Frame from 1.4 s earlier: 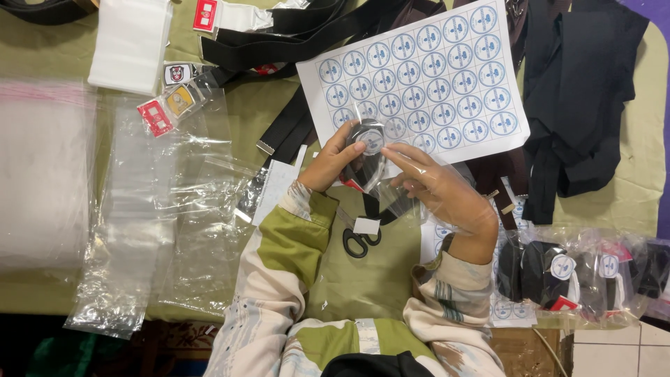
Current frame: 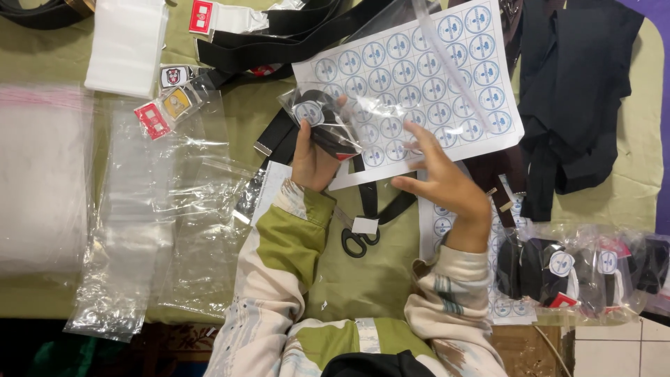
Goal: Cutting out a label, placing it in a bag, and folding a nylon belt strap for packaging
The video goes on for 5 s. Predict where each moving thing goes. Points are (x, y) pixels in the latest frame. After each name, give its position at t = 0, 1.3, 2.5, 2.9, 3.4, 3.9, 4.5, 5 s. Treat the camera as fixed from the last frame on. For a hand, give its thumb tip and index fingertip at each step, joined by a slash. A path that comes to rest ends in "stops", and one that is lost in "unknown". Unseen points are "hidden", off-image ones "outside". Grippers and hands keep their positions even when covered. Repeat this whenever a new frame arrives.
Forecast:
rolled black belt in clear bag: (329, 120) (372, 156) (384, 143) (388, 142) (402, 167) (400, 156) (398, 145) (468, 168)
left hand: (303, 118)/(337, 98) (348, 128)/(348, 125) (350, 128)/(343, 116) (346, 127)/(346, 128) (340, 143)/(365, 131) (373, 163)/(383, 144) (374, 160)/(371, 123) (349, 139)/(366, 127)
right hand: (388, 184)/(406, 126) (408, 138)/(405, 146) (435, 125)/(436, 117) (446, 122)/(436, 127) (475, 128)/(457, 131) (487, 135)/(461, 102) (425, 156)/(440, 108) (495, 188)/(533, 150)

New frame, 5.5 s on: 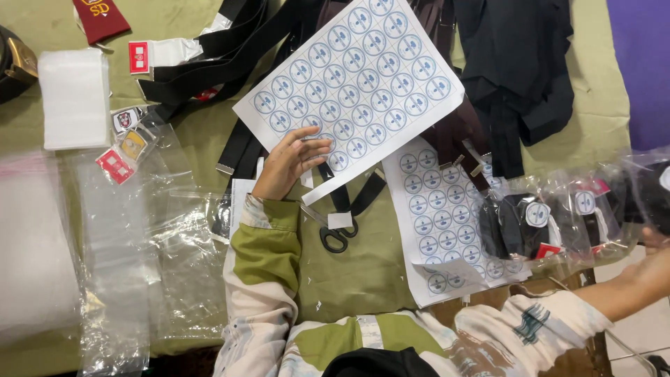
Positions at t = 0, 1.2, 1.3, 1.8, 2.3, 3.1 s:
sheet of round blue labels: (351, 89) (351, 89) (351, 89) (358, 77) (464, 20) (464, 35)
black nylon belt with yellow buckle: (161, 113) (161, 113) (161, 113) (161, 113) (161, 113) (341, 115)
left hand: (300, 140)/(318, 131) (299, 139)/(315, 131) (299, 139)/(316, 130) (231, 139)/(257, 110) (264, 151)/(237, 131) (387, 315)/(389, 312)

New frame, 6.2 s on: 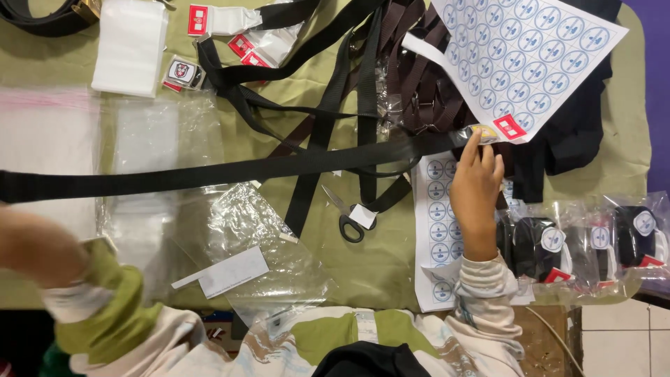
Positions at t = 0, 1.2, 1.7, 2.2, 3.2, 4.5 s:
black nylon belt with yellow buckle: (272, 168) (360, 162) (361, 158) (362, 154) (351, 136) (368, 163)
left hand: (16, 168)/(25, 145) (341, 166)/(359, 135) (327, 149)/(321, 101) (334, 144)/(324, 128) (333, 141)/(321, 119) (354, 148)/(356, 129)
right hand: (465, 162)/(486, 130) (441, 166)/(437, 158) (489, 251)/(481, 251) (488, 241)/(474, 241) (386, 141)/(386, 123) (393, 166)/(391, 150)

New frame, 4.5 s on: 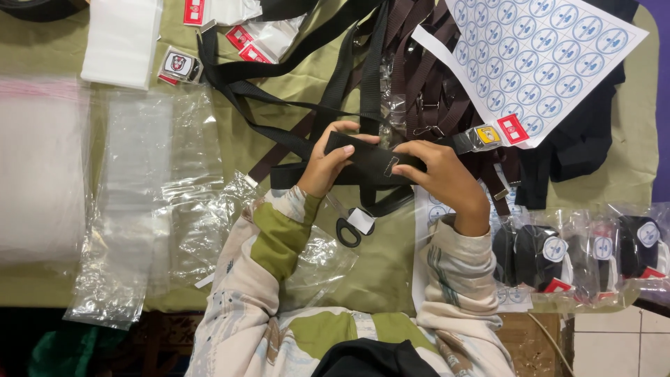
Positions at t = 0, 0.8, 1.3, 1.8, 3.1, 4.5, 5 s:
black nylon belt with yellow buckle: (368, 160) (367, 158) (360, 151) (350, 145) (341, 149) (373, 171) (341, 143)
left hand: (354, 147)/(358, 127) (359, 143)/(363, 128) (348, 144)/(364, 121) (345, 144)/(349, 108) (351, 145)/(361, 137) (383, 183)/(388, 150) (317, 124)/(346, 110)
right hand: (394, 167)/(393, 150) (383, 155)/(386, 145) (379, 157)/(382, 146) (367, 155)/(370, 148) (359, 159)/(361, 148) (380, 167)/(383, 155) (345, 161)/(355, 161)

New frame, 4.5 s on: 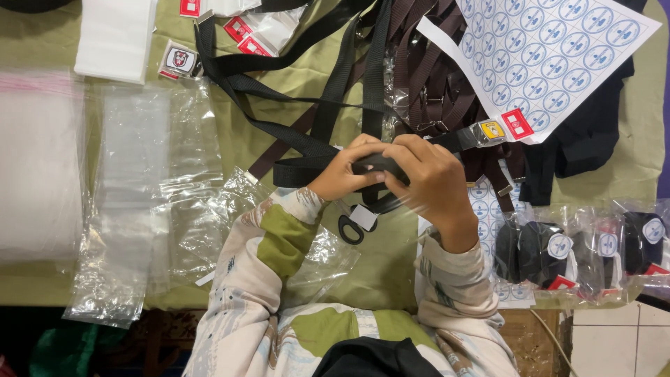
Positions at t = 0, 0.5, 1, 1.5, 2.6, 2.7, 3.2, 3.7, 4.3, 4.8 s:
black nylon belt with yellow buckle: (377, 168) (343, 138) (328, 147) (329, 163) (396, 165) (400, 163) (399, 154) (368, 159) (364, 181) (360, 126)
left hand: (386, 179)/(392, 146) (319, 119)/(348, 104) (288, 115)/(314, 106) (267, 119)/(295, 110) (371, 152)/(381, 149) (382, 185)/(391, 164) (373, 170)/(388, 162) (362, 172)/(372, 168) (359, 190)/(371, 188) (327, 136)/(348, 108)
right hand: (384, 163)/(387, 151) (348, 157)/(358, 157) (336, 184)/(344, 137) (365, 198)/(354, 153) (425, 161)/(439, 145) (422, 156)/(437, 143) (422, 138)/(443, 138) (386, 163)/(379, 138) (366, 184)/(359, 169) (380, 146)/(377, 135)

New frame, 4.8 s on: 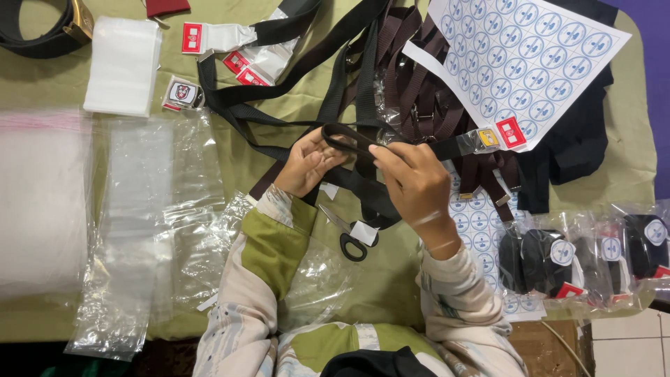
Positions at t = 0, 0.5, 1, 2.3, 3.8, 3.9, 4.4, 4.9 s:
black nylon belt with yellow buckle: (354, 145) (324, 156) (339, 146) (361, 172) (311, 145) (316, 146) (359, 171) (359, 177)
left hand: (323, 156)/(342, 129) (328, 152)/(331, 131) (335, 148)/(338, 118) (359, 186)/(372, 156) (305, 129)/(326, 119) (313, 131)/(332, 124) (363, 202)/(371, 163) (361, 204)/(374, 153)
right hand: (374, 162)/(370, 152) (340, 166)/(342, 156) (344, 160)/(350, 142) (375, 153)/(361, 147) (343, 180)/(319, 163) (358, 181)/(331, 162) (391, 172)/(370, 126) (377, 178)/(365, 153)

